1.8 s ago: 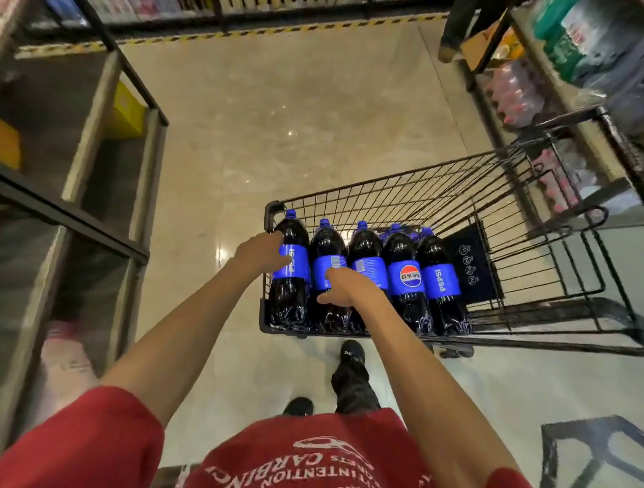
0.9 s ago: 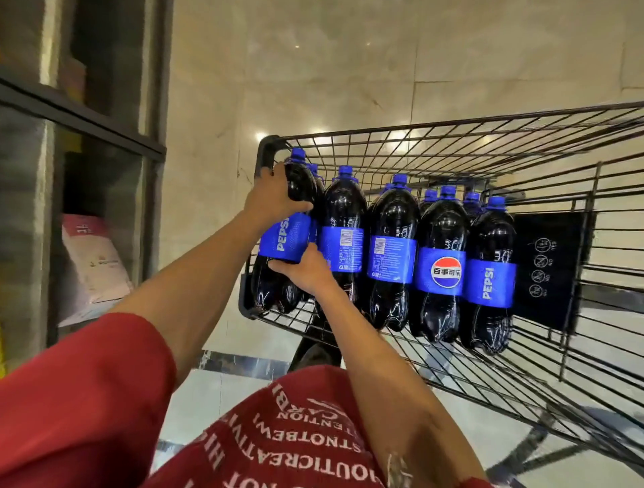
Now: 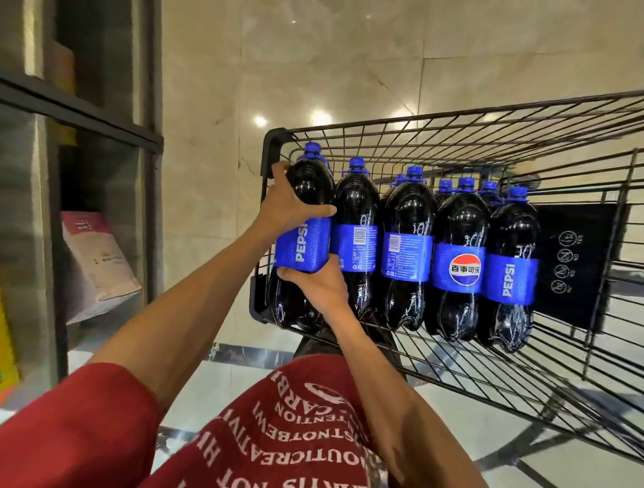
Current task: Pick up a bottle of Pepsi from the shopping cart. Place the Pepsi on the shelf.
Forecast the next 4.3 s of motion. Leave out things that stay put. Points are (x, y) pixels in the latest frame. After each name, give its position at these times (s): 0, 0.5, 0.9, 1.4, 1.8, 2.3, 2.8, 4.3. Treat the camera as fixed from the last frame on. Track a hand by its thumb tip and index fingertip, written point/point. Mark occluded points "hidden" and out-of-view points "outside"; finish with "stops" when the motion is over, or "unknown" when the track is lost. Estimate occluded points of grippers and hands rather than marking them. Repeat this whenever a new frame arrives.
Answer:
large Pepsi bottle: (303, 237) (288, 234) (192, 244) outside outside outside outside outside
left hand: (331, 207)/(291, 168) (306, 208)/(247, 161) (175, 238)/(39, 180) outside outside outside outside outside
right hand: (273, 268)/(308, 259) (273, 297)/(306, 252) (229, 330)/(243, 246) outside outside outside outside outside

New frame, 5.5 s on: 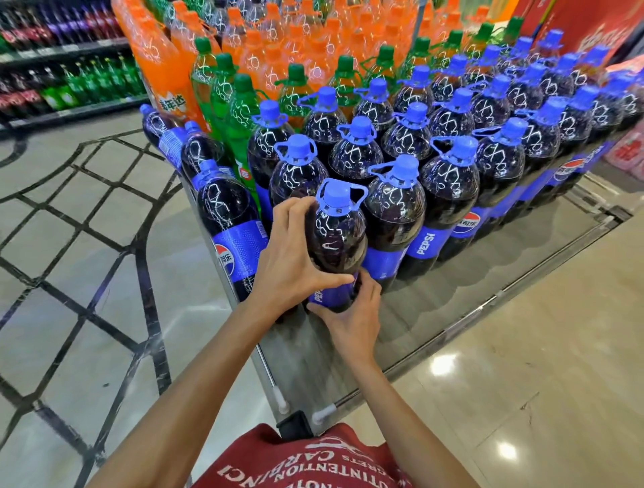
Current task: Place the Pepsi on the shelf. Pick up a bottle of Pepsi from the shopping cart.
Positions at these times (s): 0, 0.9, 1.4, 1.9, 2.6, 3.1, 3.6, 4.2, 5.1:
large Pepsi bottle: (335, 252) (331, 254) (324, 264) stops
left hand: (355, 282)/(316, 202) (342, 283)/(308, 208) (362, 303)/(357, 274) (556, 422)/(553, 360) outside outside outside outside outside
right hand: (307, 303)/(358, 266) (313, 309)/(353, 271) (380, 340)/(398, 318) (607, 484)/(621, 452) outside unknown

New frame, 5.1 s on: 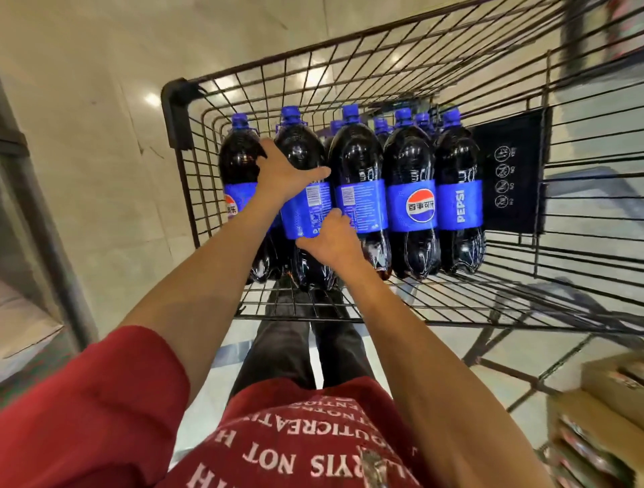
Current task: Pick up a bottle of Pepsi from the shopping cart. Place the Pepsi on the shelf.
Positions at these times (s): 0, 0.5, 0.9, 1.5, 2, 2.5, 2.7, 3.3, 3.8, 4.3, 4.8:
large Pepsi bottle: (305, 203) (301, 204) (285, 211) (6, 444) hidden hidden hidden hidden hidden hidden hidden
left hand: (329, 169)/(264, 138) (319, 180)/(269, 144) (299, 190)/(227, 144) unknown
right hand: (295, 242)/(330, 219) (277, 249)/(312, 219) (278, 271)/(304, 220) outside/(137, 371) unknown

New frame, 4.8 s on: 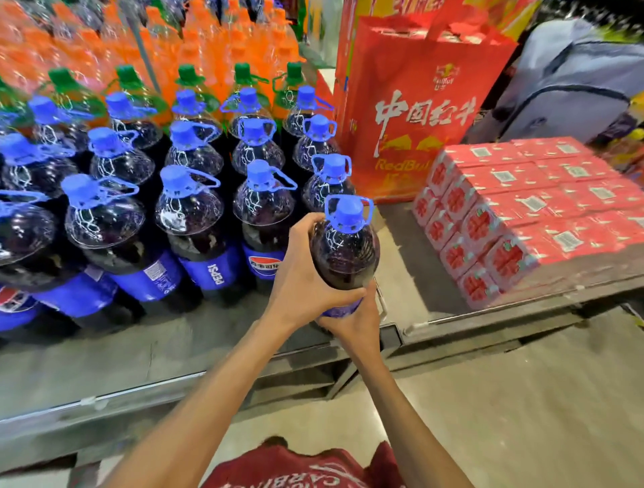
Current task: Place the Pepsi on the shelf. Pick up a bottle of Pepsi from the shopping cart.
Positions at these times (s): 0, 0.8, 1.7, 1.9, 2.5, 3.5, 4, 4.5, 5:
left hand: (365, 292)/(326, 217) (365, 302)/(329, 226) (312, 292)/(315, 249) (304, 331)/(320, 303) outside unknown
right hand: (314, 317)/(348, 271) (314, 319)/(349, 278) (320, 325)/(352, 296) (331, 362)/(358, 342) outside unknown

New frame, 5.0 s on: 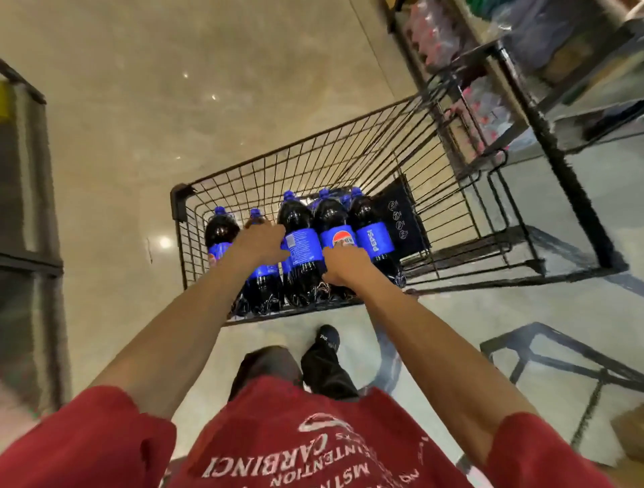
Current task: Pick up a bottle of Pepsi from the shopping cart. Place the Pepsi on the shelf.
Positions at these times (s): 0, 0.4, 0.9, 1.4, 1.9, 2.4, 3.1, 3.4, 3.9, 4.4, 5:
large Pepsi bottle: (302, 248) (302, 248) (299, 243) (297, 243) (292, 240) (264, 226) (38, 472) outside outside outside outside
left hand: (287, 252)/(277, 239) (293, 248)/(279, 237) (312, 227)/(276, 222) (307, 227)/(280, 223) (300, 224)/(269, 218) (273, 208)/(215, 201) (83, 439)/outside outside unknown
right hand: (326, 271)/(331, 254) (316, 270)/(321, 252) (298, 267)/(323, 250) (290, 269)/(316, 253) (286, 268)/(304, 248) (277, 271)/(285, 233) (174, 460)/(101, 396) outside outside outside outside

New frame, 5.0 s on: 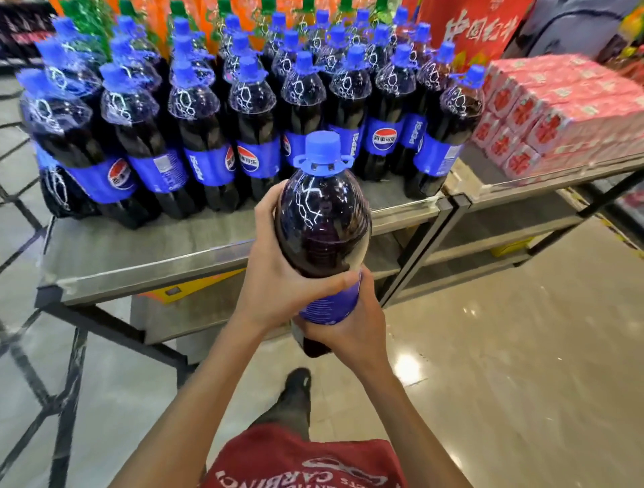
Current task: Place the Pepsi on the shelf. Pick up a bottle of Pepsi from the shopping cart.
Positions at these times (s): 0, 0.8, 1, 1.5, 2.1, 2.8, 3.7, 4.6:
large Pepsi bottle: (324, 252) (375, 128) (389, 113) (410, 106) (416, 122) (411, 122) (407, 125) hidden
left hand: (356, 276)/(299, 184) (388, 145)/(366, 96) (402, 130)/(381, 83) (422, 127)/(399, 80) (422, 147)/(410, 93) (415, 146)/(400, 99) (401, 135)/(399, 120) (535, 473)/(589, 458)
right hand: (293, 323)/(337, 266) (342, 189)/(382, 167) (358, 176)/(395, 149) (374, 162)/(403, 147) (380, 175)/(409, 166) (378, 175)/(408, 167) (417, 193)/(432, 186) outside

